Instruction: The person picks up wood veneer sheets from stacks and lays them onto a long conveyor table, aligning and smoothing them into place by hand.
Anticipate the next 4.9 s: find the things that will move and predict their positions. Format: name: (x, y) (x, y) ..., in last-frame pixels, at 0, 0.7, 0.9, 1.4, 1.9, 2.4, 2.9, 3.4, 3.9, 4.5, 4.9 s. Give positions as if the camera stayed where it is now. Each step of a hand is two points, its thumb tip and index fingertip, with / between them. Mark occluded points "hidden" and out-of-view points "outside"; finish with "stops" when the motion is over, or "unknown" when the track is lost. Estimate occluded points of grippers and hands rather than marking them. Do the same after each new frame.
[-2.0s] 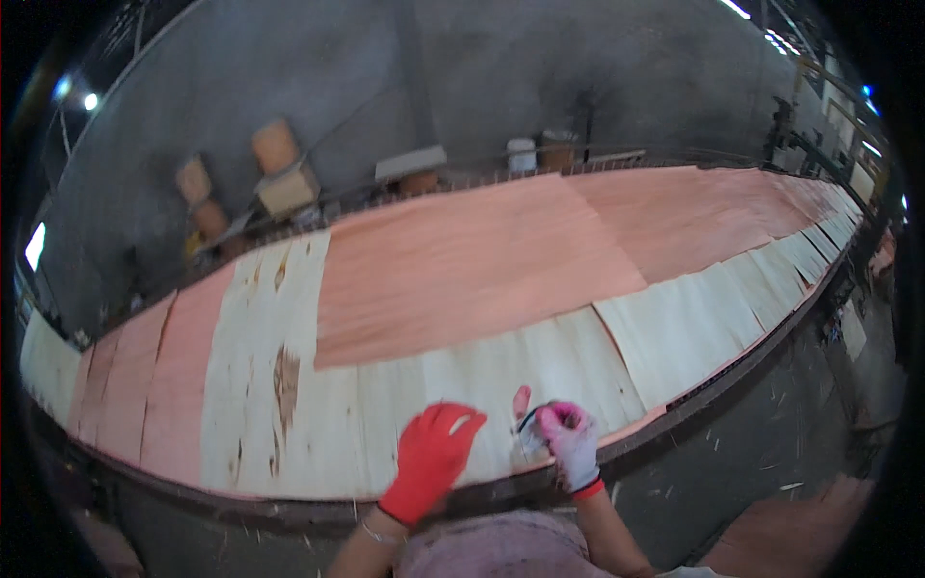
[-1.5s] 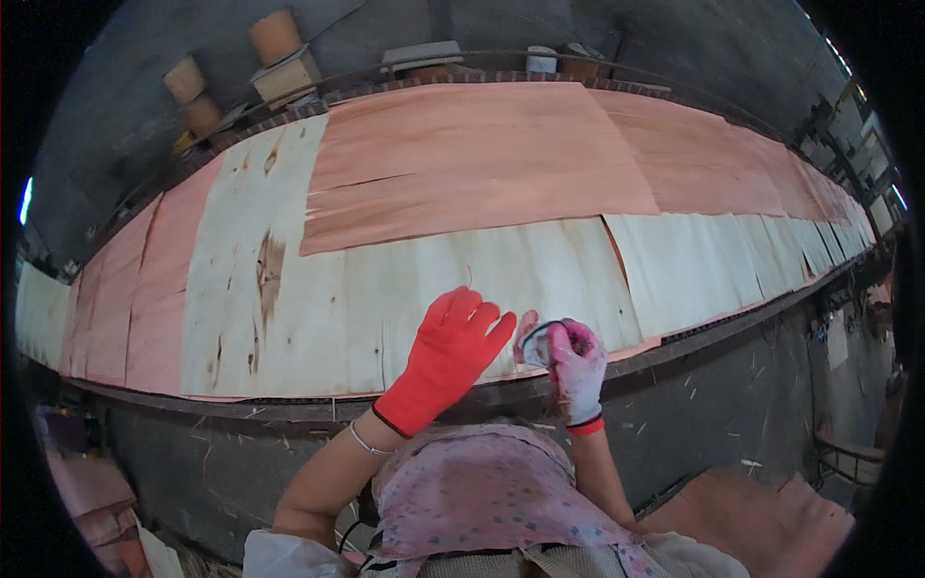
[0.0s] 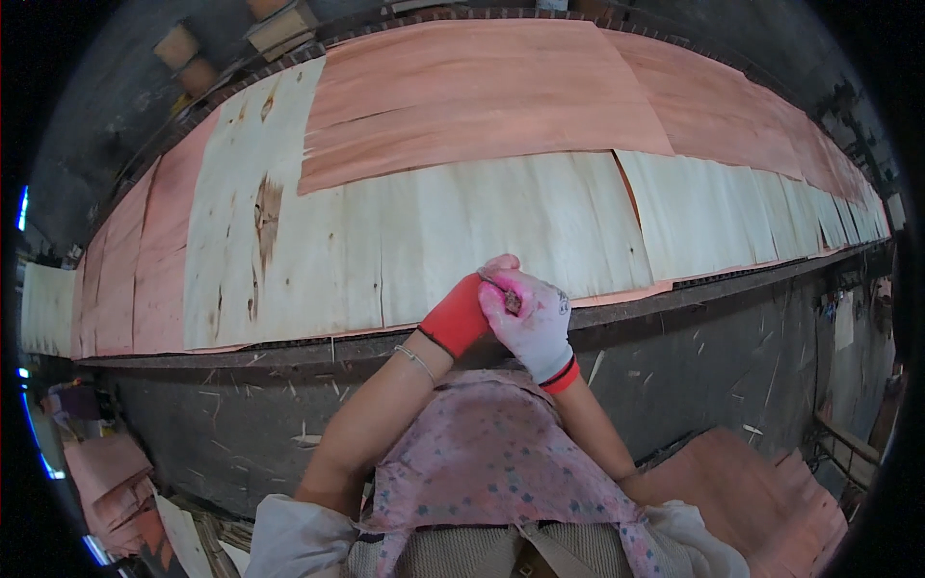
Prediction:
dark metal scraper knife: (512, 301) hidden hidden hidden hidden hidden hidden hidden hidden (200, 491) (197, 493)
left hand: (518, 291)/(523, 273) (472, 214)/(485, 203) (531, 232)/(538, 214) (273, 266)/(287, 243) (366, 512)/(371, 519) (344, 506)/(345, 504) (369, 520)/(371, 518) (287, 542)/(290, 537) (275, 550)/(277, 547) (236, 556)/(241, 550) (215, 550)/(224, 548)
right hand: (490, 288)/(494, 278) (464, 330)/(462, 309) (461, 357)/(455, 321) (513, 300)/(511, 279) (472, 271)/(468, 248) (273, 390)/(261, 382) (237, 422)/(231, 418) (181, 478)/(177, 478) (173, 485)/(172, 484) (193, 497)/(195, 487) (191, 500)/(197, 493)

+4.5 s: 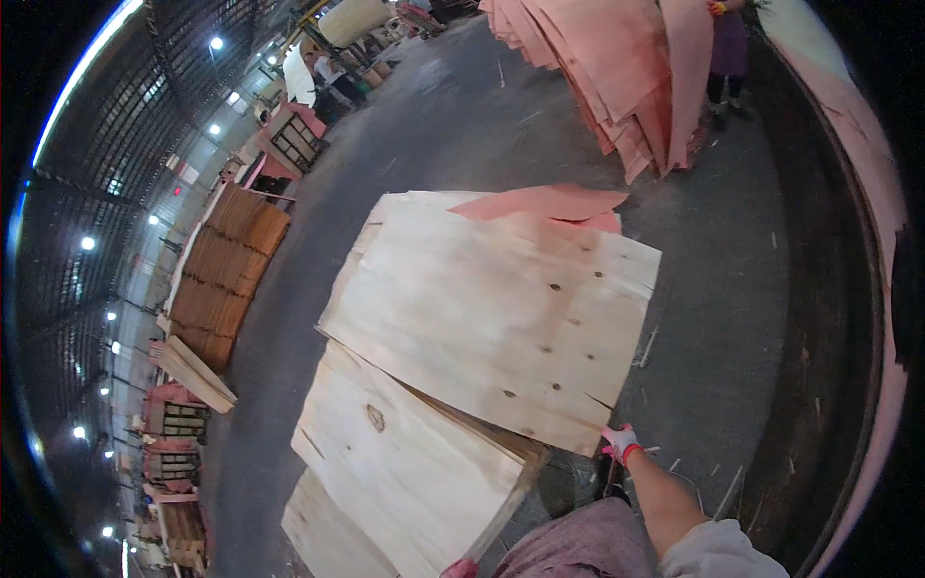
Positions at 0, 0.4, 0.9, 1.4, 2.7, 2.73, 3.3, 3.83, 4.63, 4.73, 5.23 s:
pale knotted wood veneer sheet: (488, 311) (494, 307) (465, 347) (527, 371) (536, 369) (536, 370) (603, 421) (761, 553) hidden hidden hidden
dark metal scraper knife: (606, 471) (604, 464) (599, 522) (617, 538) (687, 460) (720, 475) hidden hidden hidden hidden hidden
left hand: (462, 560)/(473, 560) (479, 532)/(483, 526) (424, 429)/(443, 425) (405, 398)/(426, 401) (475, 427)/(488, 427) (475, 429)/(486, 427) (487, 461)/(490, 431) unknown
right hand: (603, 430)/(619, 427) (600, 423)/(608, 427) (590, 490)/(595, 492) (595, 524)/(610, 506) (634, 503)/(646, 486) (680, 510)/(693, 493) (711, 543)/(735, 521) outside unknown

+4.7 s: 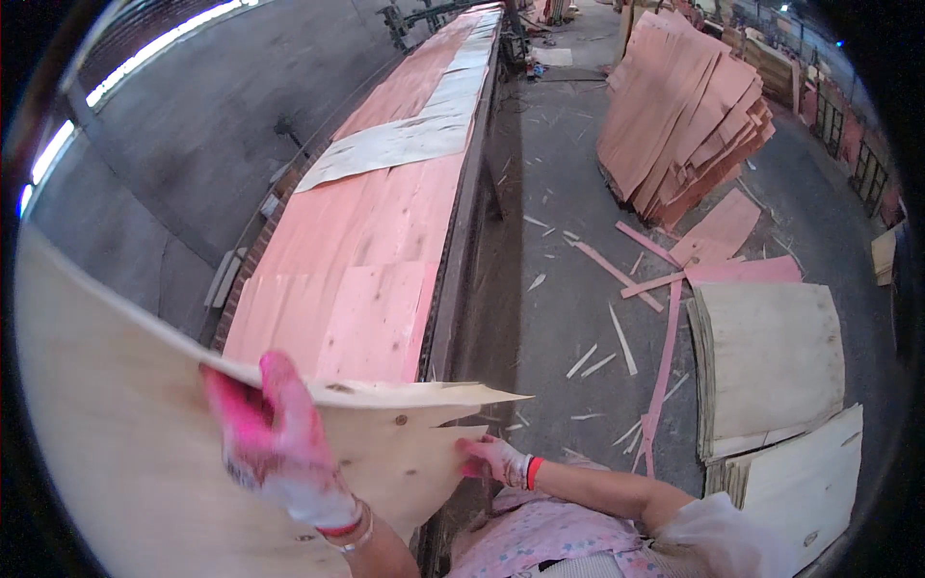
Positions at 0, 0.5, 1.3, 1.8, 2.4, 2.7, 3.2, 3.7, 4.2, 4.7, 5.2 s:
pale knotted wood veneer sheet: (173, 462) (332, 199) (371, 219) (361, 184) (365, 196) (366, 195) (373, 190) (364, 193) stops
dark metal scraper knife: hidden hidden (468, 194) (458, 162) (471, 176) (465, 183) (470, 174) (445, 160) (435, 182) stops
left hand: (267, 360)/(244, 361) (404, 210)/(384, 199) (420, 356)/(428, 356) (396, 270)/(403, 273) (398, 281)/(405, 284) (393, 277)/(398, 281) (400, 277)/(403, 281) (409, 269)/(413, 274) (396, 248)/(392, 259) (436, 206)/(416, 218) (426, 229)/(421, 233)
right hand: (465, 444)/(463, 441) (480, 301)/(480, 313) (450, 182)/(458, 187) (445, 147)/(448, 151) (453, 166)/(458, 172) (447, 172)/(452, 178) (454, 163)/(459, 164) (440, 183)/(425, 180) (437, 206)/(428, 209) (431, 195)/(422, 195) (434, 198)/(425, 198)

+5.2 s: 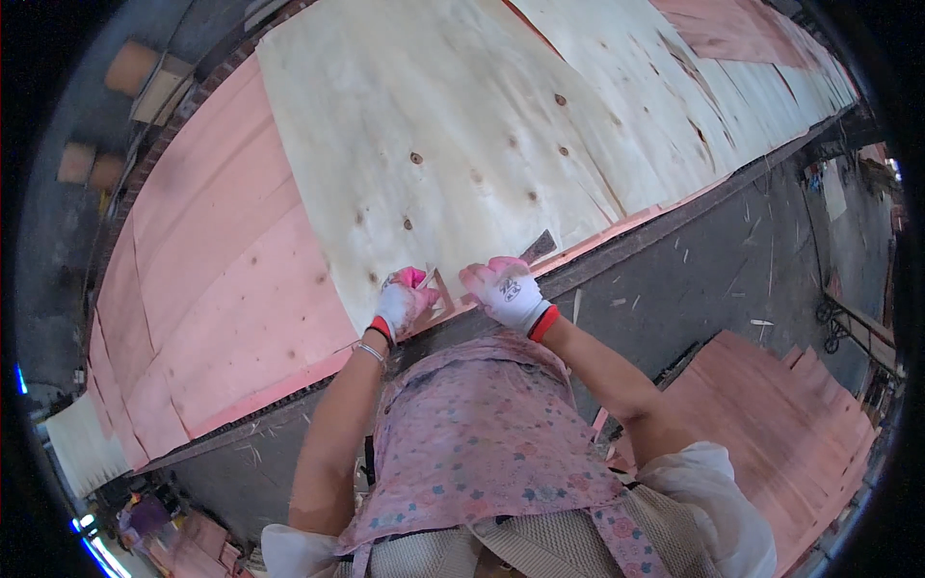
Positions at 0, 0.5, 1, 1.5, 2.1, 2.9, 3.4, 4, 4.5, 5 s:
pale knotted wood veneer sheet: (425, 130) (430, 130) (425, 138) (430, 149) stops
dark metal scraper knife: (532, 253) (532, 251) (528, 254) (528, 265) (532, 256) hidden hidden (597, 266) stops
left hand: (432, 293)/(424, 284) (443, 289)/(433, 297) (437, 291)/(443, 300) (301, 238)/(313, 239) (406, 292)/(406, 297) (461, 298)/(445, 283) (421, 280)/(415, 275) (435, 285)/(423, 284) (435, 273)/(438, 277) (434, 286)/(427, 278)
right hand: (476, 294)/(468, 277) (473, 296)/(466, 282) (476, 295)/(472, 286) (476, 293)/(470, 287) (474, 290)/(470, 274) (526, 282)/(539, 236) (529, 280)/(540, 236) (546, 276)/(530, 249) (550, 292)/(537, 250) (554, 294)/(541, 259)

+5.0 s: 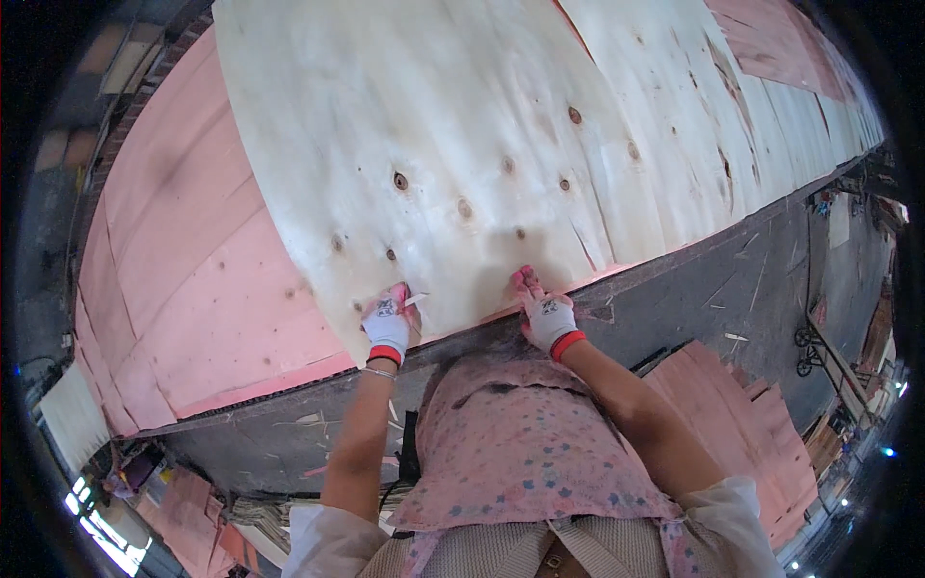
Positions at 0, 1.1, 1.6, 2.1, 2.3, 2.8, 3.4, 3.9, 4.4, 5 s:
pale knotted wood veneer sheet: (416, 144) (416, 144) (416, 144) (416, 144) (416, 144) (444, 127) (460, 127) (483, 132) stops
dark metal scraper knife: (584, 308) (577, 307) (592, 316) hidden hidden hidden hidden hidden (639, 289) hidden
left hand: (409, 307)/(402, 298) (414, 318)/(406, 302) (136, 251)/(134, 241) (276, 409)/(267, 393) (278, 396)/(260, 379) (601, 178)/(612, 144) (621, 183)/(610, 142) (619, 178)/(604, 138) (575, 193)/(598, 144) (570, 192)/(595, 144)
right hand: (531, 326)/(523, 287) (522, 327)/(518, 284) (504, 322)/(495, 284) (542, 285)/(541, 264) (616, 267)/(625, 256) (603, 268)/(602, 262) (609, 274)/(606, 272) (609, 264)/(613, 251) (591, 261)/(597, 261) (734, 256)/(736, 267)

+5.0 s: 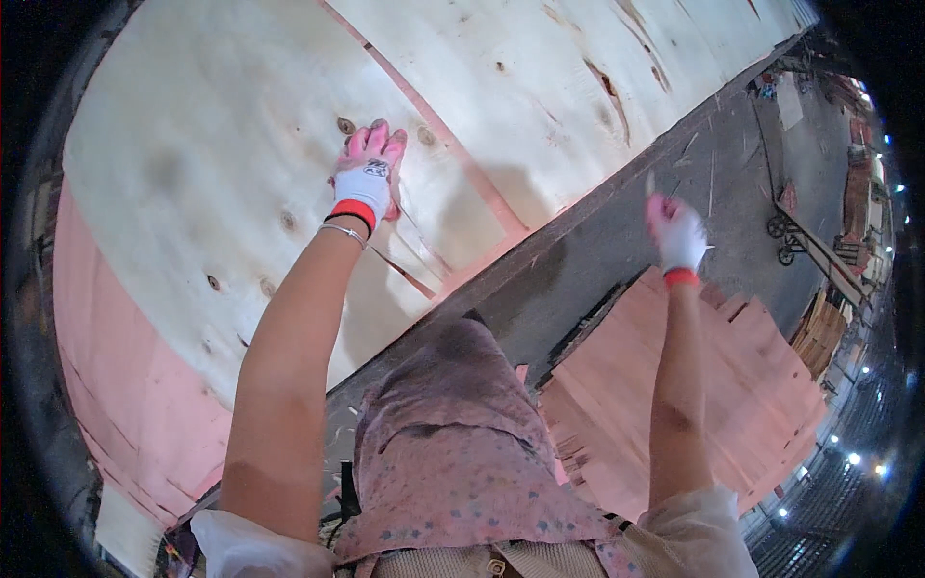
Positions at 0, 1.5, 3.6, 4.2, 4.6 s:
pale knotted wood veneer sheet: (252, 202) (247, 226) (164, 282) (130, 271) (96, 259)
dark metal scraper knife: hidden (512, 307) (317, 471) (361, 438) (432, 424)
left hand: (390, 204)/(403, 132) (434, 321)/(433, 305) (149, 398)/(119, 395) unknown
right hand: (647, 205)/(656, 216) (453, 306)/(449, 276) (285, 452)/(288, 440) (391, 461)/(409, 378) (473, 403)/(471, 394)

